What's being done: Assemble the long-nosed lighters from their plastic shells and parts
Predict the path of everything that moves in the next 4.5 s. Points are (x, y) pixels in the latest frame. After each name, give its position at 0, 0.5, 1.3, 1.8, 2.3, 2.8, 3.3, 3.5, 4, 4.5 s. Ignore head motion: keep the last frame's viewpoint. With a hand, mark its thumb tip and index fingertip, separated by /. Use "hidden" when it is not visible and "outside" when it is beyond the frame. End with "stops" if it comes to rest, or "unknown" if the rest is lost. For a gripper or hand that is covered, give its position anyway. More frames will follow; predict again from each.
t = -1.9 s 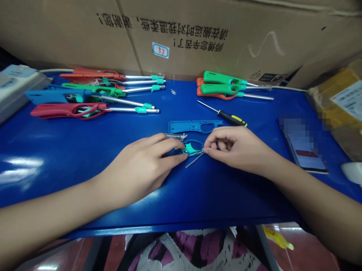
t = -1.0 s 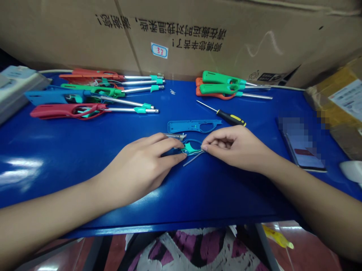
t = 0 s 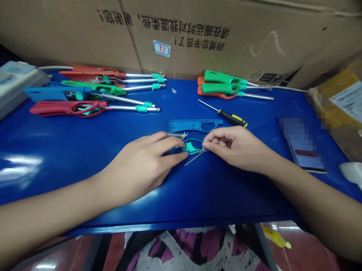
clear lighter fuel tank: (175, 135) (175, 135) (175, 135) (175, 135) (172, 135) (172, 135) (175, 128) (178, 131) (182, 145) (178, 143)
left hand: (178, 161)/(190, 156) (178, 160)/(190, 156) (176, 159)/(190, 154) (177, 160)/(190, 155) (172, 137)/(174, 133) (171, 138)/(172, 133) (169, 132)/(175, 135) (176, 132)/(175, 147) (182, 141)/(169, 161) (185, 150)/(184, 143)
right hand: (203, 146)/(205, 151) (204, 147)/(205, 152) (207, 155)/(203, 158) (207, 156)/(200, 158) (208, 157)/(207, 154) (209, 154)/(212, 153) (208, 153)/(215, 155) (208, 150)/(215, 152) (206, 147)/(202, 146) (203, 149)/(201, 150)

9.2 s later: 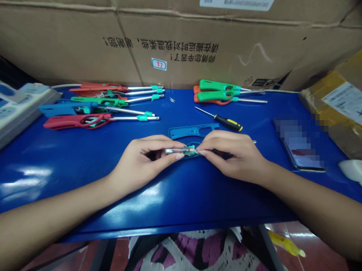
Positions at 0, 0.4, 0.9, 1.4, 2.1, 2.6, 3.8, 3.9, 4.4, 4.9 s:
clear lighter fuel tank: (178, 151) (178, 152) (179, 153) (180, 154) (181, 154) (181, 154) (172, 157) (171, 157) (170, 156) (171, 154)
left hand: (183, 156)/(186, 148) (183, 157)/(188, 149) (182, 158)/(187, 151) (183, 159)/(188, 153) (180, 159)/(188, 153) (181, 159)/(190, 153) (174, 160)/(183, 156) (173, 160)/(181, 156) (178, 159)/(183, 157) (178, 158)/(182, 151)
right hand: (204, 152)/(197, 156) (204, 153)/(196, 159) (201, 157)/(195, 157) (202, 155)/(194, 154) (203, 156)/(196, 157) (202, 156)/(196, 157) (198, 159)/(190, 147) stops

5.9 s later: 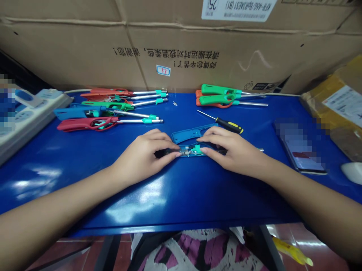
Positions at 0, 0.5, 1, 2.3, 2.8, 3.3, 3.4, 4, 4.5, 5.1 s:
blue plastic shell cover: (193, 134) (194, 134) (193, 134) (188, 147) (187, 149) (188, 150) (188, 150) (188, 151) (188, 149) (190, 147)
left hand: (180, 154)/(182, 150) (172, 149)/(177, 145) (175, 144)/(179, 139) (179, 156)/(181, 146) (178, 158)/(180, 148) (179, 157)/(182, 147) (178, 158)/(182, 147) (178, 160)/(179, 148) (179, 157)/(183, 146) (178, 157)/(181, 147)
right hand: (204, 148)/(196, 142) (212, 150)/(209, 144) (212, 141)/(212, 140) (202, 154)/(197, 139) (202, 156)/(196, 145) (202, 156)/(197, 145) (202, 157)/(197, 145) (200, 156)/(195, 142) (202, 155)/(195, 145) (206, 154)/(202, 149)

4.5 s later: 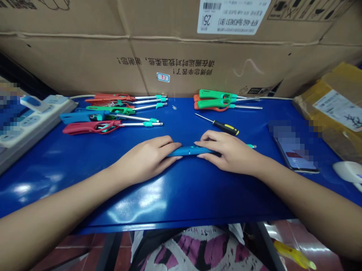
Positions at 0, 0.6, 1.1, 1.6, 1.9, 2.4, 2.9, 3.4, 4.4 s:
blue lighter body with green trigger and metal nozzle: (192, 152) (193, 151) (191, 144) (189, 145) (189, 152) (191, 157) (189, 151) (187, 154) (190, 148)
blue plastic shell cover: (187, 150) (189, 148) (187, 141) (185, 144) (185, 151) (186, 156) (184, 150) (181, 154) (186, 146)
left hand: (179, 157)/(182, 148) (177, 157)/(180, 148) (176, 146)/(177, 145) (182, 153)/(185, 140) (184, 161)/(189, 150) (184, 168)/(194, 157) (179, 158)/(185, 149) (180, 162)/(189, 152) (182, 151)/(181, 141)
right hand: (200, 156)/(193, 146) (203, 155)/(201, 150) (205, 146)/(202, 143) (204, 151)/(193, 141) (202, 156)/(189, 148) (201, 161)/(189, 154) (205, 151)/(198, 150) (203, 154)/(198, 152) (202, 151)/(203, 149)

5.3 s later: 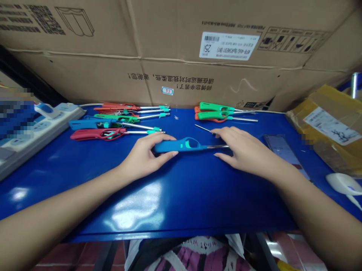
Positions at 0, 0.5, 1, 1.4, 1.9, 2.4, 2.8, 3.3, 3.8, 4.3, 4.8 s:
blue lighter body with green trigger and metal nozzle: (186, 146) (182, 136) (187, 146) (187, 148) (188, 150) (187, 153) (192, 149) (194, 155) (196, 157) (200, 160) (199, 161)
blue plastic shell cover: (179, 145) (175, 136) (181, 146) (181, 147) (181, 149) (180, 152) (187, 149) (187, 154) (190, 156) (194, 160) (193, 160)
black and yellow screwdriver: (215, 134) (215, 134) (215, 134) (215, 134) (215, 134) (215, 134) (215, 134) (215, 134) (222, 135) (212, 137) (200, 132)
left hand: (178, 152)/(176, 142) (174, 145)/(169, 135) (179, 154)/(176, 143) (179, 155)/(179, 144) (181, 153)/(178, 146) (181, 158)/(178, 150) (179, 141)/(178, 141) (182, 153)/(181, 150) (178, 163)/(182, 152) (183, 167)/(184, 157) (184, 169)/(185, 159)
right hand: (216, 153)/(211, 134) (231, 135)/(227, 135) (213, 148)/(209, 146) (206, 155)/(201, 148) (207, 153)/(204, 152) (206, 157)/(203, 157) (212, 149)/(212, 147) (206, 151)/(206, 155) (211, 146)/(215, 149) (210, 140)/(210, 139) (202, 136)/(200, 133)

